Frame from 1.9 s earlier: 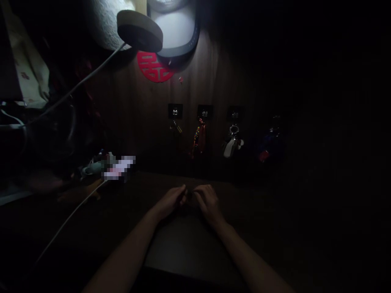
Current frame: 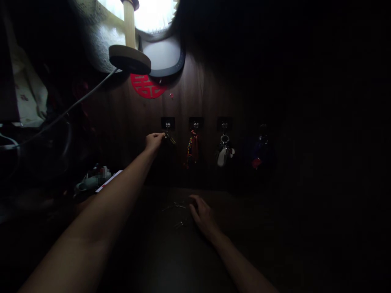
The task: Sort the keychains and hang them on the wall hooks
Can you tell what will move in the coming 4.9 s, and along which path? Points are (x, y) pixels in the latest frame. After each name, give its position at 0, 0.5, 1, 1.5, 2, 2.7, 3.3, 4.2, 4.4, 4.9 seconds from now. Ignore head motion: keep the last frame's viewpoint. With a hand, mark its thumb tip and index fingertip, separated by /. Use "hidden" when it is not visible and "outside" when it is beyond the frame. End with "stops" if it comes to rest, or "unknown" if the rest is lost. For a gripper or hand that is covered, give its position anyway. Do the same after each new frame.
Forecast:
silver key on ring: (179, 205) (179, 205) (179, 205) (179, 205) (179, 205) (180, 206) (181, 207) (185, 208) (179, 202) (169, 190)
left hand: (166, 134)/(165, 136) (165, 144)/(164, 144) (164, 173)/(163, 173) (167, 198)/(167, 196) (171, 207)/(173, 199) (173, 205)/(175, 208) (179, 203)/(180, 206) (182, 207)/(183, 207) (176, 200)/(178, 201) (167, 191)/(167, 189)
right hand: (192, 205)/(188, 198) (192, 205)/(188, 199) (192, 205)/(188, 198) (193, 204)/(189, 198) (195, 204)/(190, 198) (194, 205)/(188, 201) (185, 211)/(183, 209) (189, 205)/(186, 207) (192, 204)/(188, 201) (192, 204)/(189, 201)

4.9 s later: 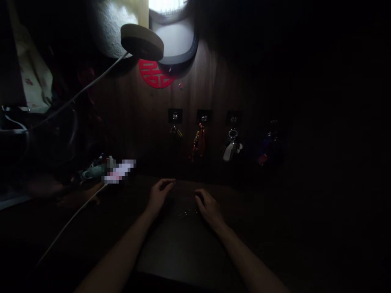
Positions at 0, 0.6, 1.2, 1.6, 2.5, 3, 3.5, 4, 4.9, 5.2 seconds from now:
silver key on ring: (175, 181) (166, 139) (175, 126) (173, 131) stops
small metal key on ring: (185, 214) (185, 214) (185, 214) (185, 214) (185, 214) (185, 214) (185, 214) (191, 210) (187, 201) (189, 199)
left hand: (173, 183)/(173, 181) (166, 141)/(164, 137) (174, 127)/(174, 123) (174, 130)/(174, 125) (174, 177)/(173, 171) (181, 196)/(183, 189) (192, 219)/(194, 204) (189, 209)/(189, 210) (186, 194)/(184, 203) (187, 194)/(189, 200)
right hand: (198, 196)/(194, 193) (197, 198)/(193, 194) (196, 198)/(192, 195) (197, 198)/(192, 196) (196, 198)/(192, 195) (198, 197)/(193, 195) (202, 196)/(195, 194) (203, 197)/(197, 194) (190, 204)/(189, 203) (193, 198)/(192, 201)

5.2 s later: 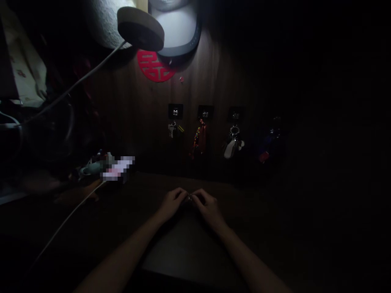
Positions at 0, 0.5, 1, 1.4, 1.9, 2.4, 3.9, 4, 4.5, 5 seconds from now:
small metal key on ring: (189, 197) (192, 196) (180, 181) (175, 148) (175, 123) (176, 124) (175, 132) stops
left hand: (187, 192)/(189, 197) (190, 196)/(191, 196) (179, 183)/(180, 180) (177, 150)/(173, 143) (176, 122)/(175, 118) (179, 123)/(174, 123) (175, 199)/(179, 194) (176, 202)/(180, 201) (179, 209)/(183, 208) (173, 197)/(177, 192)
right hand: (193, 196)/(192, 198) (195, 194)/(193, 196) (196, 196)/(191, 195) (196, 196)/(191, 195) (197, 197)/(191, 195) (196, 197)/(191, 196) (196, 197)/(192, 196) (196, 197)/(192, 197) (196, 207)/(193, 209) (205, 197)/(201, 190)

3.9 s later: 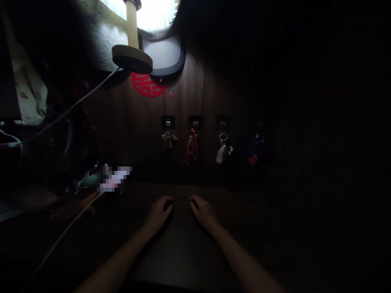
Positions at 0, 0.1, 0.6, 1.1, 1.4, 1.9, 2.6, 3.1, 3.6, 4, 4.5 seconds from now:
keys with yellow tag: (173, 138) (173, 138) (173, 138) (173, 138) (173, 138) (173, 138) (169, 136) (167, 136) (162, 156) (158, 171) (158, 196)
left hand: (171, 206)/(175, 201) (172, 209)/(176, 208) (175, 216)/(179, 215) (167, 203)/(172, 199) (140, 183)/(146, 170) (142, 181)/(147, 169) (174, 137)/(165, 135) (171, 138)/(167, 136) unknown
right hand: (192, 203)/(187, 203) (191, 203)/(188, 203) (191, 214)/(189, 215) (198, 202)/(194, 196) (222, 186)/(222, 169) (216, 182)/(212, 170) (194, 204)/(188, 202) (178, 138)/(171, 127) (174, 134)/(168, 125) (177, 135)/(169, 125) (200, 201)/(194, 196)

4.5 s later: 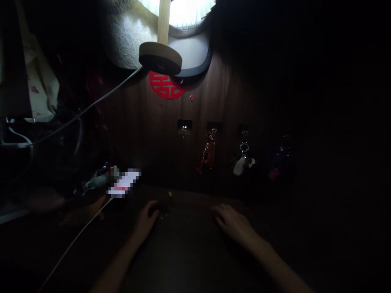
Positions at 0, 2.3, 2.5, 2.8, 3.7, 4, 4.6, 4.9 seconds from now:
red and gold keychain: (208, 153) (202, 149) (191, 195) hidden hidden hidden (188, 216) (188, 216)
keychain with white fob: (243, 162) (243, 162) (243, 162) (243, 162) (245, 148) (248, 145) (226, 184) (201, 216)
left hand: (158, 210)/(161, 202) (209, 161)/(207, 159) (194, 198)/(191, 195) (217, 174)/(212, 167) (251, 156)/(243, 152) (255, 151)/(251, 151) (232, 191)/(230, 187) (237, 174)/(232, 166)
right hand: (217, 216)/(209, 209) (228, 147)/(216, 134) (249, 150)/(239, 139) (251, 164)/(248, 153) (264, 150)/(250, 136) (259, 147)/(248, 135) (267, 148)/(248, 135) (265, 147)/(248, 135)

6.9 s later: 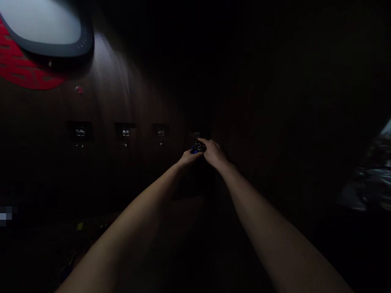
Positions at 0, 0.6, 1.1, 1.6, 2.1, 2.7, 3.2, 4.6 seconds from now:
blue keychain with red tag: (197, 148) (197, 139) (156, 221) (137, 259) stops
left hand: (204, 153)/(201, 152) (207, 144)/(204, 147) (158, 227)/(160, 216) (65, 272)/(81, 260) (74, 277)/(81, 273) (30, 277)/outside outside (54, 258)/(67, 248)
right hand: (204, 150)/(198, 138) (202, 143)/(196, 137) (191, 189)/(181, 169) (144, 241)/(138, 226) (142, 237)/(137, 222) (154, 231)/(158, 246) (166, 218)/(161, 246) (159, 230)/(152, 229)

